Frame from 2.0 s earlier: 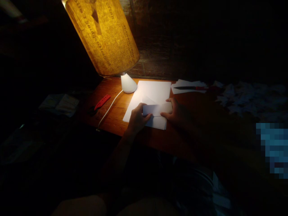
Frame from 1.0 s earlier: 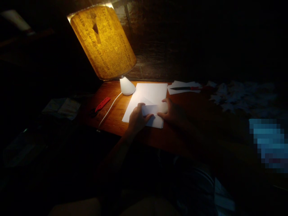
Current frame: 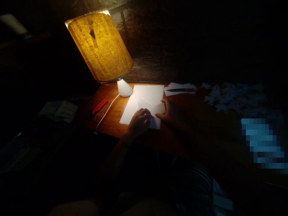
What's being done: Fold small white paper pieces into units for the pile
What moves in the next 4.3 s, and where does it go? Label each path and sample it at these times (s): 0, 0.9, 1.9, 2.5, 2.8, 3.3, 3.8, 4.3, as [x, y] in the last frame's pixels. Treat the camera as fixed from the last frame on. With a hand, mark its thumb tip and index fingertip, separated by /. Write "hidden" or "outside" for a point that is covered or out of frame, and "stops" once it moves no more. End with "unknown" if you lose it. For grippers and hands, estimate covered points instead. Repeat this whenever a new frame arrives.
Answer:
left hand: [148, 118]/[153, 119] [148, 119]/[152, 119] [148, 119]/[152, 118] [158, 129]/[157, 122] [156, 129]/[155, 121] [151, 127]/[149, 119] [153, 128]/[153, 118] [154, 127]/[152, 119]
right hand: [156, 115]/[159, 102] [165, 114]/[163, 98] [160, 119]/[153, 118] [157, 123]/[155, 122] [157, 122]/[155, 121] [158, 121]/[157, 122] [154, 121]/[152, 120] [154, 122]/[153, 121]

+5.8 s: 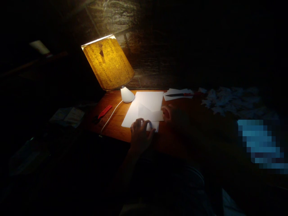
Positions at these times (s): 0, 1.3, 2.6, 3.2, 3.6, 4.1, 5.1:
white creased paper sheet: [150, 116] [148, 116] [147, 115] [150, 122] [154, 131] [154, 134] [152, 133]
left hand: [153, 129]/[150, 122] [143, 130]/[146, 129] [154, 125]/[156, 114] [148, 128]/[150, 124] [149, 132]/[154, 126] [148, 118]/[150, 113] [152, 124]/[161, 115]
right hand: [164, 115]/[162, 111] [159, 119]/[154, 106] [149, 141]/[151, 120] [164, 120]/[162, 119] [162, 124]/[159, 116] [157, 114]/[154, 110] [161, 123]/[160, 121]

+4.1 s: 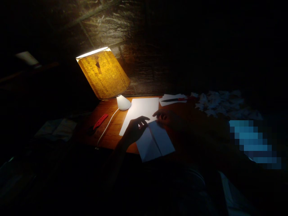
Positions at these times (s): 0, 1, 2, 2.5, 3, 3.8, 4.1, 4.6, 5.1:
knife with dark blade and red handle: [176, 100] [176, 100] [176, 99] [182, 106] [180, 117] [177, 135] [182, 138] [180, 135] [185, 128]
left hand: [147, 125]/[149, 120] [151, 131]/[159, 121] [160, 142]/[162, 126] [164, 143]/[165, 126] [159, 135]/[160, 122] [156, 132]/[159, 123] [157, 134]/[159, 123] [156, 133]/[158, 123] [155, 130]/[158, 124]
right hand: [156, 121]/[153, 117] [160, 130]/[159, 127] [185, 97]/[185, 98] [194, 110]/[193, 110] [199, 146]/[194, 143] [189, 139]/[186, 139] [198, 143]/[195, 140] [194, 139]/[191, 139] [198, 131]/[197, 127]

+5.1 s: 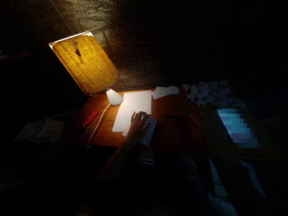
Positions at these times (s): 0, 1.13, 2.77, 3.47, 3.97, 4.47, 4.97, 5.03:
white creased paper sheet: [146, 131] [159, 105] [155, 114] [156, 115] [156, 121] [152, 131] [153, 133] [153, 133]
left hand: [148, 123]/[151, 117] [153, 98]/[150, 94] [147, 103]/[142, 102] [147, 103]/[145, 103] [151, 108]/[149, 107] [153, 114]/[150, 115] [156, 114]/[151, 116] [156, 114]/[151, 116]
right hand: [189, 121]/[188, 117] [168, 98]/[168, 100] [162, 103]/[160, 101] [163, 103]/[163, 103] [159, 105]/[166, 109] [154, 117]/[158, 120] stops

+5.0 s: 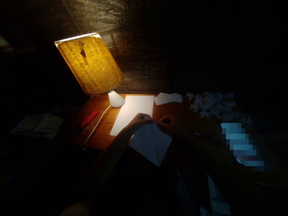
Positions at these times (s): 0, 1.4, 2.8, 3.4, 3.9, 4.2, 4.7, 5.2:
white creased paper sheet: [152, 142] [154, 129] [154, 142] [149, 139] [148, 129] [152, 123] [151, 105] [152, 117]
left hand: [157, 122]/[151, 123] [148, 112]/[143, 115] [154, 117]/[147, 120] [150, 113]/[141, 117] [143, 108]/[135, 112] [141, 105]/[138, 107] [137, 116]/[136, 115] [139, 116]/[136, 110]
right hand: [155, 123]/[158, 127] [162, 109]/[169, 118] [155, 123]/[159, 126] [156, 121]/[159, 125] [161, 116]/[166, 121] [167, 108]/[173, 113] [166, 108]/[170, 110] [174, 129]/[175, 125]

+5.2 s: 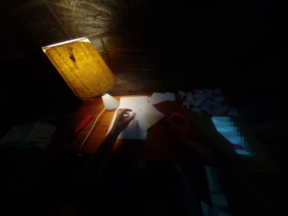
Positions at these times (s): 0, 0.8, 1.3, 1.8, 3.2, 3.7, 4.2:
white creased paper sheet: [148, 117] [146, 119] [146, 120] [146, 122] [136, 139] [141, 139] [140, 139]
knife with dark blade and red handle: [168, 124] [178, 120] [166, 128] [169, 126] [161, 133] [160, 131] [160, 129]
left hand: [134, 117]/[131, 111] [142, 125]/[148, 118] [142, 126]/[147, 118] [142, 126]/[145, 122] [135, 119]/[139, 122] [140, 142]/[145, 127] [147, 149]/[148, 130]
right hand: [169, 127]/[169, 122] [193, 132]/[189, 135] [176, 136]/[174, 133] [181, 135]/[177, 132] [175, 140]/[170, 136] [168, 135]/[165, 133] [168, 132]/[163, 130]

